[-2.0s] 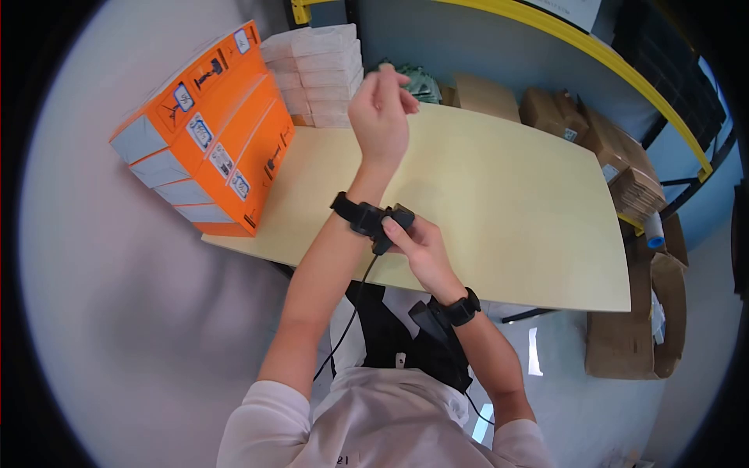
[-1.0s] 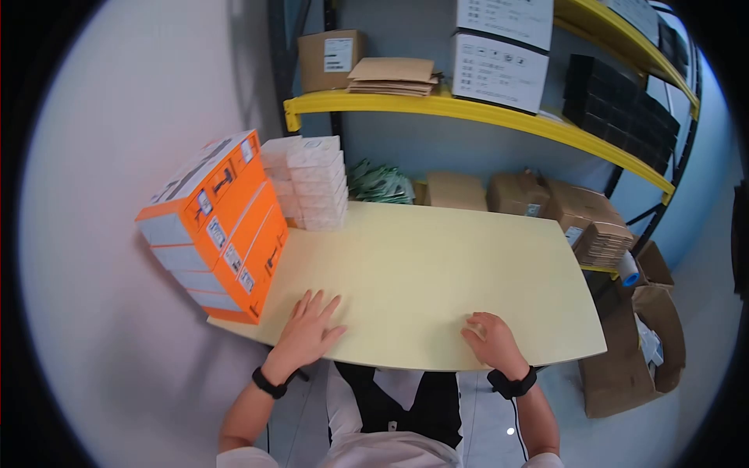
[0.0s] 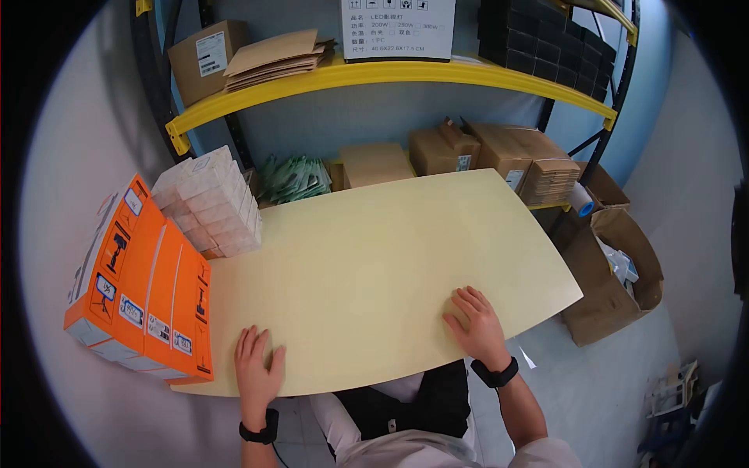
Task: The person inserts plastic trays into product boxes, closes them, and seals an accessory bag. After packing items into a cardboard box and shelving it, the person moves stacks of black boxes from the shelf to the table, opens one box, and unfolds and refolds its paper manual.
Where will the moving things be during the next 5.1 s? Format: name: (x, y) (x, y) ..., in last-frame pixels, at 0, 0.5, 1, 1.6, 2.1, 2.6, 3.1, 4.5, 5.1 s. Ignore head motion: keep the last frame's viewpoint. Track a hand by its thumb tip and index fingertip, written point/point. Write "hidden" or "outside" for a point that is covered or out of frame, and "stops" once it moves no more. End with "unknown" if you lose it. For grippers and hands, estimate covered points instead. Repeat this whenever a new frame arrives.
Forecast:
single black product box: (515, 7) (515, 7) (515, 7) (515, 7) (515, 7) (515, 7) (514, 2) (546, 188) (552, 103)
left hand: (280, 352)/(265, 335) (275, 346)/(265, 328) (279, 349)/(266, 330) (363, 348)/(303, 317) (343, 339)/(300, 321) (431, 319)/(401, 308) (435, 323)/(406, 310) (492, 157)/(499, 180) (494, 156)/(484, 176)
right hand: (448, 317)/(456, 299) (451, 315)/(456, 297) (469, 324)/(461, 300) (525, 299)/(521, 283) (540, 270)/(534, 274) (566, 53)/(563, 34) (526, 9)/outside (605, 192)/(593, 151) (596, 131)/(589, 93)

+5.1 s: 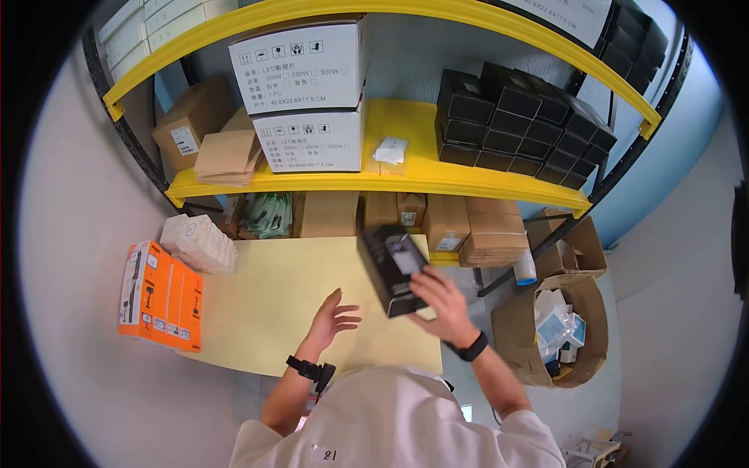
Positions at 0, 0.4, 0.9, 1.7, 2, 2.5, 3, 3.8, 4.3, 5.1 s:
single black product box: (394, 269) (470, 83) (472, 69) (472, 75) (470, 74) (476, 75) (476, 75) (475, 76) (466, 71) (473, 85)
stack of black boxes: (462, 121) (462, 121) (462, 121) (462, 121) (462, 121) (462, 121) (462, 121) (467, 110) (457, 104) (463, 119)
left hand: (337, 295)/(345, 293) (331, 331)/(335, 333) (321, 340)/(324, 341) (320, 342)/(325, 344) (321, 342)/(326, 345) (341, 337)/(339, 337) (446, 182)/(436, 162) (442, 149)/(441, 128) (426, 138)/(427, 125) (426, 116)/(436, 125)
right hand: (414, 311)/(412, 286) (472, 125)/(483, 98) (473, 94)/(479, 69) (473, 97)/(477, 66) (469, 98)/(476, 66) (432, 313)/(437, 321) (484, 321)/(479, 325) (485, 283)/(483, 285) (461, 157)/(474, 151) (486, 158)/(476, 156)

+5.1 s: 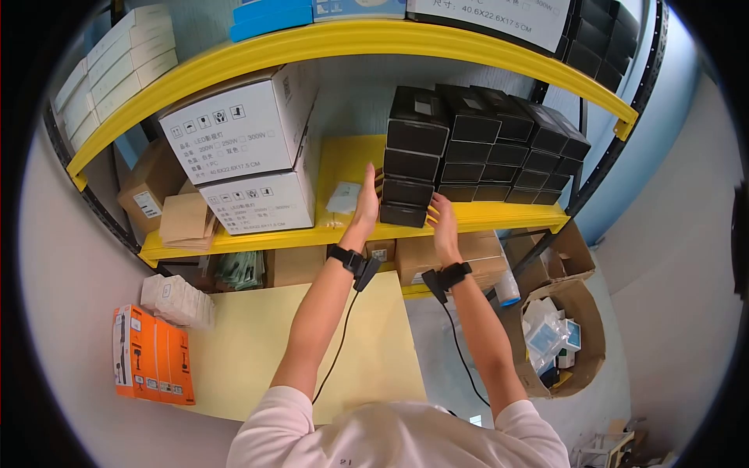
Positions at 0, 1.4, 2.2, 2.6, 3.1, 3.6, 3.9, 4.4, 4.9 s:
single black product box: (419, 119) (416, 197) (216, 327) (200, 301) stops
stack of black boxes: (413, 158) (411, 223) (233, 335) (216, 309) stops
left hand: (370, 163)/(386, 167) (362, 215)/(392, 214) (224, 344)/(235, 341) (195, 314)/(211, 311) (200, 313)/(212, 309) (192, 325)/(207, 319) (202, 355)/(211, 350) (286, 376)/(288, 372) (438, 202)/(419, 175)
right hand: (442, 198)/(435, 194) (454, 228)/(424, 224) (247, 329)/(248, 334) (229, 307)/(234, 307) (227, 305)/(234, 305) (225, 306)/(238, 306) (239, 313)/(254, 315) (362, 323)/(358, 327) (467, 199)/(475, 193)

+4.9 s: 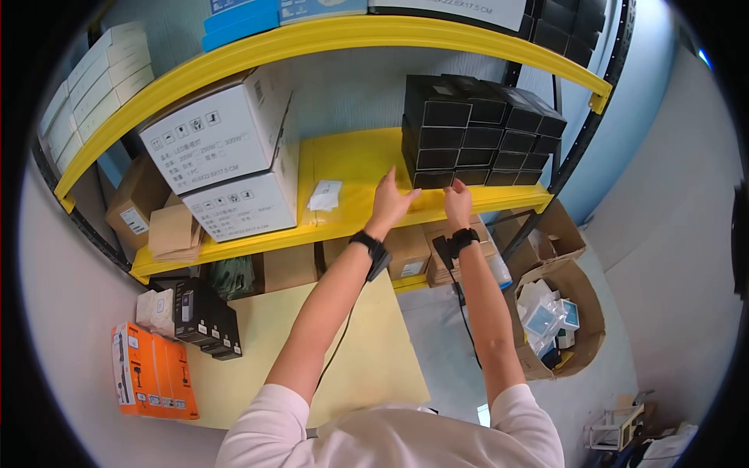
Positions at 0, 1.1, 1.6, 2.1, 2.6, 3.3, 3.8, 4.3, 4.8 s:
stack of black boxes: (437, 133) (421, 133) (416, 143) (389, 185) (327, 294) (255, 316) (251, 307) (241, 306) (238, 305)
left hand: (416, 190)/(396, 166) (391, 128)/(398, 139) (383, 147)/(394, 153) (335, 213)/(364, 207) (269, 332)/(285, 317) (229, 343)/(245, 334) (226, 333)/(238, 324) (246, 360)/(251, 359) (228, 357)/(228, 355)
right hand: (446, 185)/(454, 179) (452, 145)/(436, 152) (442, 160)/(430, 161) (420, 226)/(404, 216) (349, 343)/(340, 330) (276, 337)/(272, 332) (270, 328)/(265, 326) (258, 318)/(262, 318) (248, 308)/(247, 308)

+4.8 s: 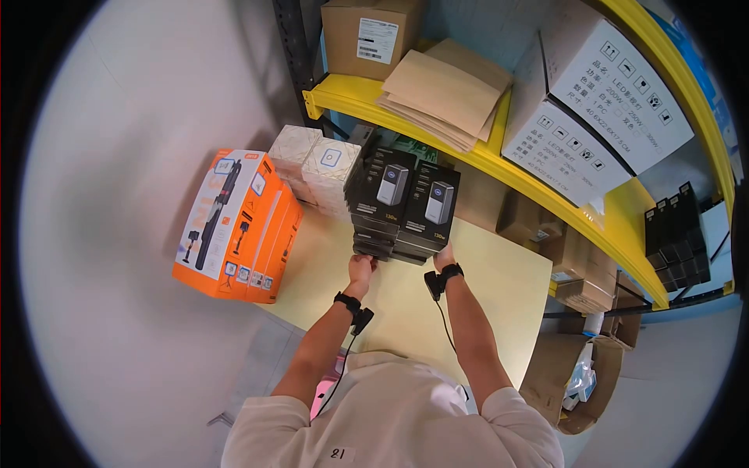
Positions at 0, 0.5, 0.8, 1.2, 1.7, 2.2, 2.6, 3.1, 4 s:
stack of black boxes: (427, 213) (416, 207) (414, 207) (408, 208) stops
left hand: (368, 256)/(369, 254) (349, 249)/(351, 246) (355, 260)/(355, 257) (362, 275)/(361, 273) (476, 310)/(475, 307) (652, 263)/(655, 230) (657, 252)/(659, 217) (651, 248)/(660, 223) (653, 264)/(658, 247)
right hand: (441, 225)/(430, 220) (433, 215)/(418, 212) (436, 214)/(421, 212) (451, 237)/(445, 237) (576, 298)/(565, 305) (652, 295)/(649, 291) (659, 286)/(658, 281) (654, 251)/(662, 245) (652, 269)/(660, 265)

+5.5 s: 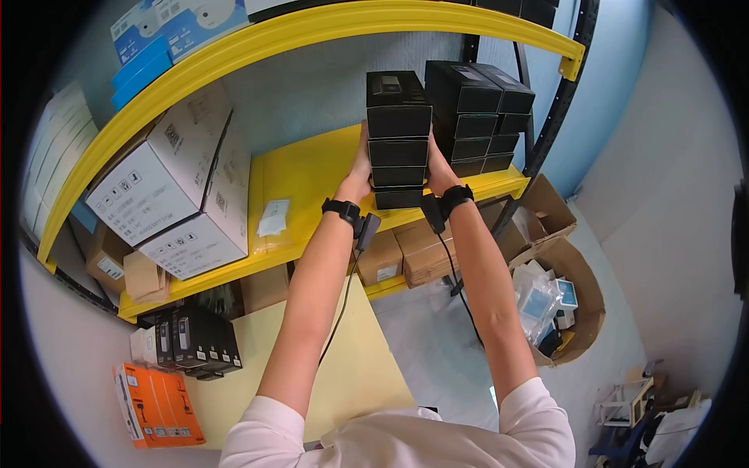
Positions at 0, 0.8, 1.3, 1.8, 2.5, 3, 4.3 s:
stack of black boxes: (398, 140) (371, 215) (260, 369) (222, 371) (222, 344) (194, 343) (227, 334)
left hand: (361, 126)/(384, 137) (316, 216)/(355, 205) (259, 360)/(274, 340) (229, 367)/(243, 354) (234, 382)/(243, 375) (241, 410)/(240, 403) (416, 275)/(414, 255)
right hand: (431, 124)/(412, 140) (422, 227)/(408, 221) (321, 369)/(317, 353) (272, 366)/(269, 359) (272, 347)/(268, 343) (240, 335)/(243, 329) (478, 208)/(471, 203)

